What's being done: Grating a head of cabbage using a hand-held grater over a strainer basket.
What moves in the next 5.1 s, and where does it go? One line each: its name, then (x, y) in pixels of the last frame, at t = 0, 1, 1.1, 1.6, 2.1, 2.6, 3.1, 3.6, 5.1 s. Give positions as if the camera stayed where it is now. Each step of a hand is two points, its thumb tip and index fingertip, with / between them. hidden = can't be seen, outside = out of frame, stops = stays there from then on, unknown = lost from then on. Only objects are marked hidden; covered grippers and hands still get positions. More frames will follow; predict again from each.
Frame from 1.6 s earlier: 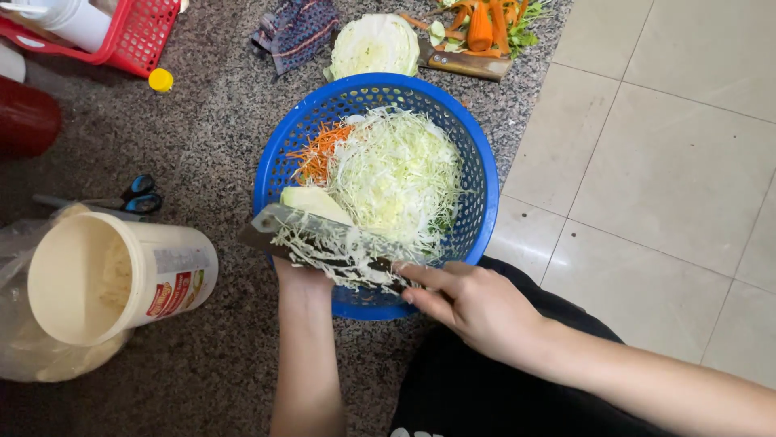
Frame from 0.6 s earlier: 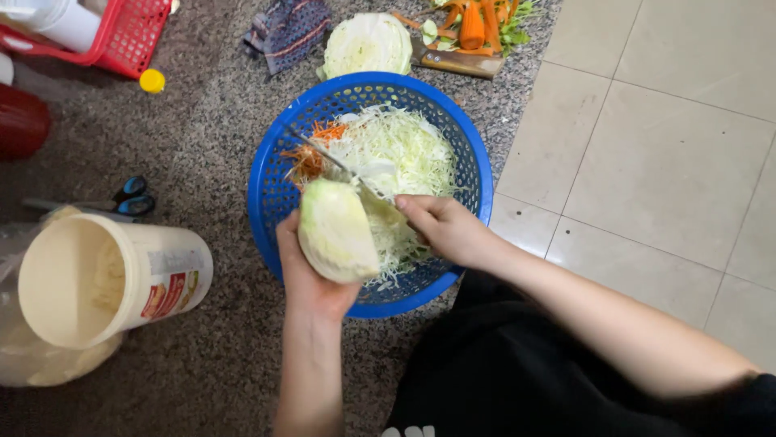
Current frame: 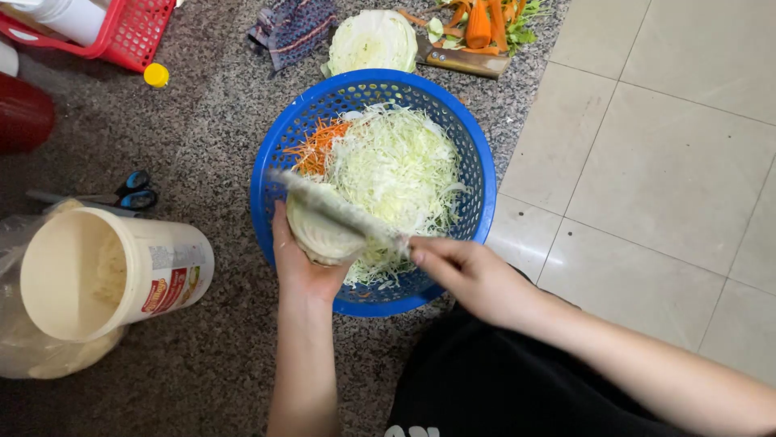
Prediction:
pale green cabbage wedge: (325, 227) (334, 237) (337, 242) (315, 218) (315, 221) (311, 222) (356, 241) (326, 219) (331, 224)
wooden-handled slicer knife: (347, 215) (326, 206) (324, 201) (333, 249) (330, 251) (327, 230) (340, 180) (322, 222) (341, 200)
left hand: (277, 204)/(317, 184) (294, 201)/(333, 181) (296, 212)/(333, 191) (273, 210)/(313, 189) (279, 198)/(319, 173) (259, 207)/(306, 184) (318, 216)/(351, 197) (289, 203)/(329, 182) (283, 201)/(328, 175)
right hand: (420, 252)/(410, 257) (382, 244)/(375, 226) (382, 238)/(377, 222) (402, 293)/(395, 268) (397, 298)/(391, 272) (392, 271)/(387, 248) (390, 217)/(388, 205) (380, 264)/(378, 242) (413, 250)/(402, 231)

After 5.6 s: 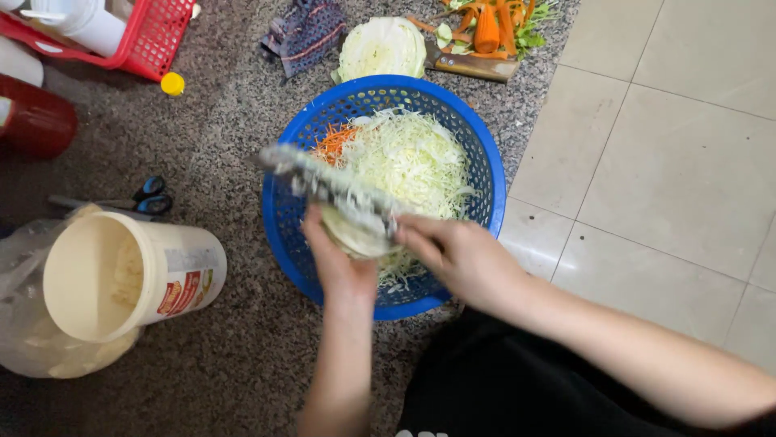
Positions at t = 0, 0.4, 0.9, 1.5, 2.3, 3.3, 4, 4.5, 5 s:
pale green cabbage wedge: (356, 228) (369, 229) (371, 235) (360, 240) (359, 232) (386, 238) (353, 228) (377, 252) (353, 234)
wooden-handled slicer knife: (339, 194) (357, 175) (346, 183) (346, 209) (347, 213) (351, 171) (347, 220) (343, 193) (350, 225)
left hand: (306, 208)/(332, 179) (322, 218)/(347, 186) (328, 226)/(352, 196) (317, 222)/(350, 195) (310, 211)/(348, 186) (341, 218)/(371, 198) (310, 203)/(352, 180) (335, 226)/(365, 210) (309, 210)/(349, 191)
right hand: (400, 243)/(393, 229) (409, 223)/(406, 211) (397, 227)/(392, 211) (404, 250)/(399, 233) (404, 254)/(400, 236) (400, 210)/(398, 200) (409, 253)/(404, 241) (396, 230)/(393, 218) (410, 273)/(410, 255)

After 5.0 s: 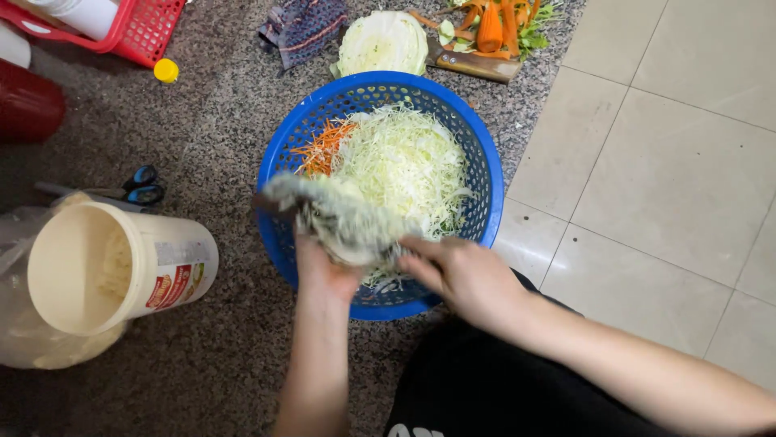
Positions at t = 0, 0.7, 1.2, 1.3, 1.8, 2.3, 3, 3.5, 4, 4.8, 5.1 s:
pale green cabbage wedge: (346, 227) (344, 210) (393, 220) (384, 236) (326, 224) (326, 237) (354, 243) (370, 230) (356, 226) (326, 213) (330, 215)
wooden-handled slicer knife: (343, 218) (369, 228) (378, 155) (375, 167) (384, 183) (363, 200) (389, 191) (417, 177) (419, 170) (361, 193) (339, 255)
left hand: (301, 202)/(343, 183) (302, 206)/(333, 180) (345, 218)/(368, 181) (341, 234)/(358, 201) (344, 226)/(307, 225) (278, 234)/(310, 201) (318, 245)/(337, 212) (384, 245)/(347, 231) (359, 246)/(314, 245) (279, 219)/(292, 197) (277, 221)/(290, 197)
right hand: (404, 269)/(404, 251) (443, 272)/(432, 248) (432, 172)/(418, 180) (437, 174)/(442, 203) (441, 231)/(450, 213) (428, 243)/(435, 228) (440, 247)/(434, 213) (486, 228)/(486, 210) (489, 221)/(481, 201) (431, 226)/(412, 210) (418, 283)/(406, 256)

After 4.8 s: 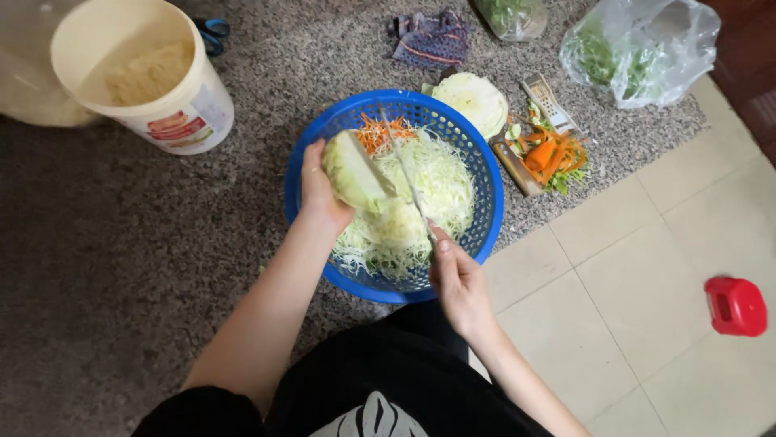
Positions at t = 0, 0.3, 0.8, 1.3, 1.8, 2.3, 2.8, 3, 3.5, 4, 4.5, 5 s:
pale green cabbage wedge: (356, 172) (353, 176) (349, 183) (363, 198) (359, 187) (357, 186) (365, 198) (367, 194) (360, 189) (354, 189) (362, 192) (365, 186)
wooden-handled slicer knife: (409, 182) (367, 207) (359, 204) (360, 173) (362, 197) (361, 199) (368, 181) (380, 182) (367, 189) (358, 191) (363, 162) (388, 166)
left hand: (320, 141)/(345, 137) (311, 141)/(340, 135) (309, 161)/(341, 147) (327, 166)/(351, 155) (329, 164)/(354, 157) (324, 161)/(349, 156) (334, 157)/(362, 151) (334, 158)/(361, 152) (325, 151)/(356, 141) (322, 158)/(347, 156) (327, 155)/(351, 149) (335, 152)/(362, 148)
right hand: (439, 249)/(428, 227) (411, 278)/(411, 252) (401, 268)/(399, 245) (396, 229)/(395, 214) (410, 253)/(407, 237) (404, 262)/(402, 244) (406, 244)/(406, 224) (416, 239)/(414, 224) (402, 245)/(404, 227) (396, 260)/(397, 240) (399, 220)/(401, 208) (430, 222)/(422, 215)

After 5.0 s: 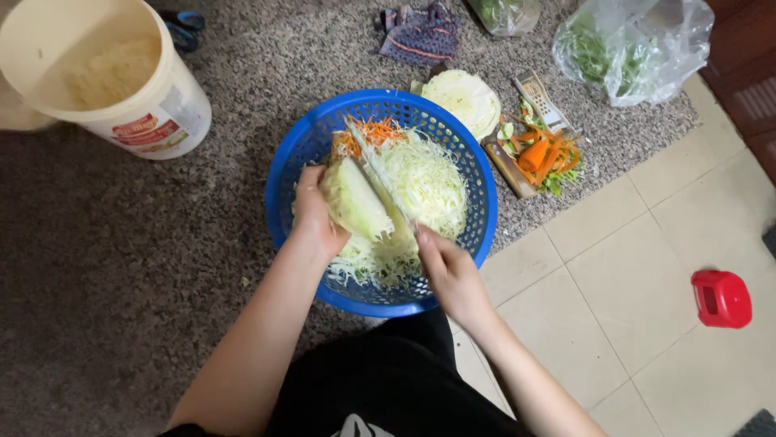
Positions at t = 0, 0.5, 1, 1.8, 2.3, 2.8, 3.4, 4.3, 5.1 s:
pale green cabbage wedge: (355, 200) (342, 204) (340, 206) (347, 203) (368, 215) (361, 205) (349, 204) (358, 212) (357, 200)
wooden-handled slicer knife: (380, 180) (343, 188) (353, 193) (355, 196) (381, 174) (373, 173) (360, 198) (364, 185) (415, 158)
left hand: (323, 164)/(352, 161) (306, 162)/(332, 150) (307, 167)/(339, 154) (303, 160)/(339, 152) (340, 179)/(368, 176) (331, 167)/(355, 164) (309, 157)/(343, 153) (327, 171)/(349, 165) (329, 170)/(357, 170)
right hand: (423, 240)/(414, 230) (386, 253)/(388, 235) (393, 256)/(393, 237) (394, 264)/(396, 245) (414, 232)/(413, 223) (408, 239)/(407, 227) (398, 265)/(398, 249) (405, 249)/(406, 235) (426, 253)/(426, 217)

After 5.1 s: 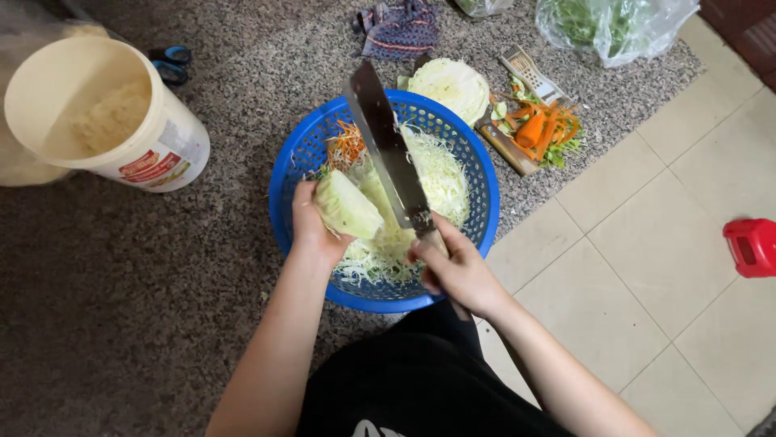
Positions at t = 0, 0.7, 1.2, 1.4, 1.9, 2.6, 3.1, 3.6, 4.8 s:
wooden-handled slicer knife: (392, 155) (343, 179) (334, 212) (347, 174) (349, 196) (363, 175) (351, 193) (345, 202) (349, 193)
left hand: (314, 181)/(341, 177) (313, 175)/(332, 168) (288, 179)/(317, 165) (321, 178)/(348, 167) (309, 179)/(333, 165) (329, 179)/(349, 182) (303, 170)/(330, 159) (301, 173)/(329, 161) (299, 168)/(327, 155)
right hand: (418, 248)/(414, 212) (388, 242)/(387, 223) (391, 272)/(389, 248) (393, 245)/(392, 226) (399, 249)/(395, 233) (400, 240)/(405, 250) (405, 253)/(407, 261) (395, 264)/(395, 263) (394, 257)/(395, 257)

